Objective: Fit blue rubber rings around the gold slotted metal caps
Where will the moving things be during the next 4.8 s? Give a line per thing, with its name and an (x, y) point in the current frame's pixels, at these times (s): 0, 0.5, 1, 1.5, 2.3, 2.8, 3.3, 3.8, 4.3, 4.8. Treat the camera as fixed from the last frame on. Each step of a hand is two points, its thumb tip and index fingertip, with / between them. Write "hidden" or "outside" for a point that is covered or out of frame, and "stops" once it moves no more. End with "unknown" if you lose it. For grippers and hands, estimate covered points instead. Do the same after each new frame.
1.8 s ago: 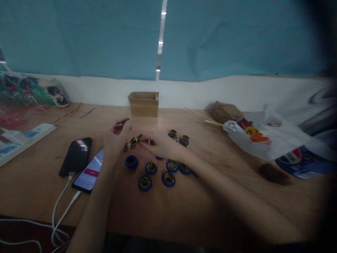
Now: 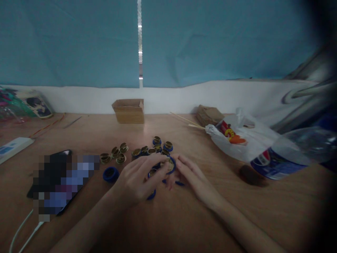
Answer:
gold slotted metal cap: (168, 165) (164, 165) (166, 171) (165, 171) (168, 164) (162, 162) (164, 165) (164, 165) (162, 161) (165, 165)
blue rubber ring: (170, 164) (163, 161) (164, 166) (164, 166) (167, 166) (163, 165) (164, 165) (164, 165) (162, 161) (164, 166)
left hand: (160, 174)/(170, 169) (162, 168)/(163, 159) (163, 176)/(160, 167) (161, 175)/(161, 164) (159, 172)/(162, 161) (158, 169)/(154, 164) (157, 167)/(156, 162) (158, 170)/(156, 166) (154, 166)/(154, 161) (156, 170)/(156, 165)
right hand: (172, 161)/(168, 166) (169, 168)/(167, 158) (173, 171)/(169, 162) (172, 170)/(170, 164) (172, 169)/(171, 166) (164, 176)/(167, 162) (171, 170)/(168, 163) (171, 168)/(169, 162) (169, 166)/(168, 161) (172, 168)/(169, 166)

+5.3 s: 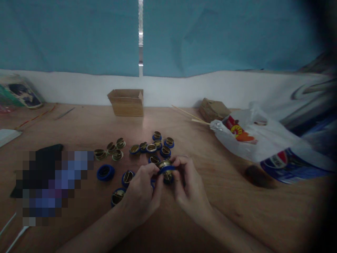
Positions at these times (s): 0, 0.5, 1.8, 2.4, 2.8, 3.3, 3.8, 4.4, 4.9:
gold slotted metal cap: (165, 166) (159, 165) (168, 163) (165, 164) (166, 169) (159, 166) (164, 169) (151, 156) (112, 140)
blue rubber ring: (167, 169) (157, 163) hidden hidden hidden hidden hidden hidden hidden
left hand: (157, 176)/(159, 171) (152, 167)/(149, 169) (165, 163)/(169, 178) (165, 167)/(168, 169) (170, 176)/(161, 161) (165, 168)/(165, 164) (169, 172)/(169, 174) (157, 158)/(158, 158) (121, 144)/(117, 138)
right hand: (175, 170)/(172, 167) (164, 169)/(166, 162) (176, 175)/(173, 179) (173, 169)/(171, 163) (174, 172)/(167, 162) (172, 173)/(165, 169) (169, 177)/(177, 193) (185, 162)/(189, 179) (174, 160)/(179, 177)

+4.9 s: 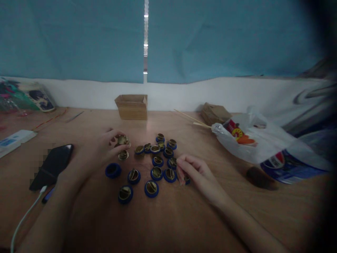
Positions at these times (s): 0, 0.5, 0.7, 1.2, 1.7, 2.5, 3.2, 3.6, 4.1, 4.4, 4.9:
gold slotted metal cap: (120, 140) (112, 139) (113, 144) stops
blue rubber ring: hidden hidden (110, 130) (106, 163) (108, 169) (98, 172) (112, 166) stops
left hand: (128, 143)/(124, 139) (117, 141)/(115, 140) (116, 132)/(118, 130) (103, 161)/(107, 152) (107, 161)/(107, 155) (96, 164)/(94, 159) (112, 157)/(109, 153) (110, 157)/(108, 154) (111, 159)/(109, 156) (102, 156)/(105, 155) (103, 157)/(105, 157)
right hand: (176, 158)/(181, 174) (174, 158)/(173, 173) (172, 161)/(169, 168) (172, 163)/(169, 169) (173, 162)/(170, 169) (121, 158)/(122, 161) (127, 146)/(128, 151) (127, 148)/(130, 154) (123, 153)/(123, 156) (114, 159)/(114, 161) (108, 166)/(110, 166)

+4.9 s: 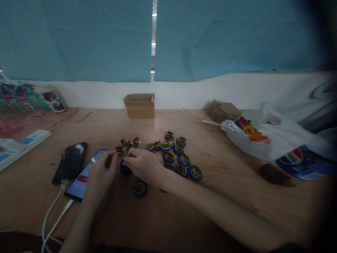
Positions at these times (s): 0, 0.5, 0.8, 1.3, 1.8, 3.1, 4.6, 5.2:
gold slotted metal cap: (164, 183) (164, 183) (164, 183) (169, 171) (180, 162) (176, 165) (170, 158) (178, 161)
blue rubber ring: (163, 190) (163, 190) (163, 190) (170, 171) (177, 160) (175, 162) (170, 159) (177, 165)
left hand: (117, 155)/(118, 155) (116, 153)/(116, 150) (154, 176)/(152, 171) (170, 174)/(169, 169) (183, 173)/(174, 148) (180, 176)/(177, 155) (173, 167)/(171, 150) (172, 165)/(173, 161)
right hand: (124, 163)/(124, 164) (155, 142)/(161, 150) (183, 152)/(183, 160) (182, 158)/(183, 168) (179, 161)/(179, 157) (181, 165)/(180, 160) (183, 163)/(181, 157) (179, 158)/(184, 168)

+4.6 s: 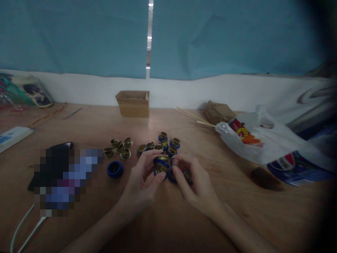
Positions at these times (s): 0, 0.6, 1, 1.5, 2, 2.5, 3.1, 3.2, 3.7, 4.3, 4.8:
gold slotted metal cap: (162, 163) (170, 166) (174, 159) (170, 163) (170, 165) (166, 168) (168, 166) (170, 167) (168, 168) (170, 170) (171, 171)
blue rubber ring: (162, 164) (168, 171) (142, 157) (112, 165) (115, 166) stops
left hand: (164, 172)/(163, 154) (164, 171)/(164, 166) (141, 155)/(138, 148) (110, 161)/(107, 162) (111, 160)/(108, 159) (165, 167)/(168, 165) (169, 171)/(168, 159) (168, 172)/(168, 163) (164, 169)/(164, 170) (166, 173)/(164, 177) (163, 174)/(163, 178)
right hand: (175, 168)/(173, 161) (171, 163)/(176, 174) (176, 159)/(183, 168) (173, 162)/(180, 172) (172, 164)/(178, 173) (169, 175)/(179, 183) (168, 176)/(174, 176) (169, 176)/(175, 176) (167, 177)/(170, 160) (166, 179)/(163, 163) (167, 179)/(162, 163)

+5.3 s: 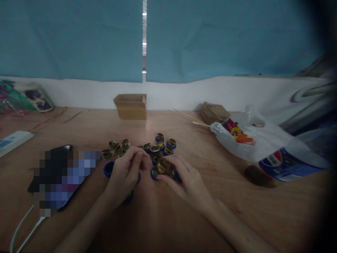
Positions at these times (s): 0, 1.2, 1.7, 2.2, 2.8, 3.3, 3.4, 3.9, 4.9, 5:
gold slotted metal cap: (163, 167) (160, 170) (161, 171) (162, 162) (136, 133) (128, 141) stops
gold slotted metal cap: (133, 175) (133, 175) (133, 175) (133, 175) (133, 175) (133, 175) (133, 175) (142, 179) (163, 168) (162, 169)
blue rubber ring: (134, 177) (134, 177) (134, 177) (134, 177) (134, 177) (134, 177) (134, 177) (142, 181) (162, 164) (162, 165)
left hand: (142, 152)/(147, 159) (109, 163)/(109, 161) (110, 164)/(109, 159) (97, 179)/(101, 176) (101, 184)/(102, 185) (103, 184)/(105, 185) (102, 185)/(105, 185) (114, 187)/(117, 185) (164, 171)/(166, 161) (164, 173)/(166, 161)
right hand: (159, 177)/(161, 160) (158, 180)/(158, 163) (157, 180)/(158, 164) (162, 169)/(160, 151) (134, 141)/(136, 134) (132, 140)/(132, 134) (132, 141)/(131, 140) (146, 174)/(144, 176) (168, 169)/(166, 160) (168, 168)/(167, 161)

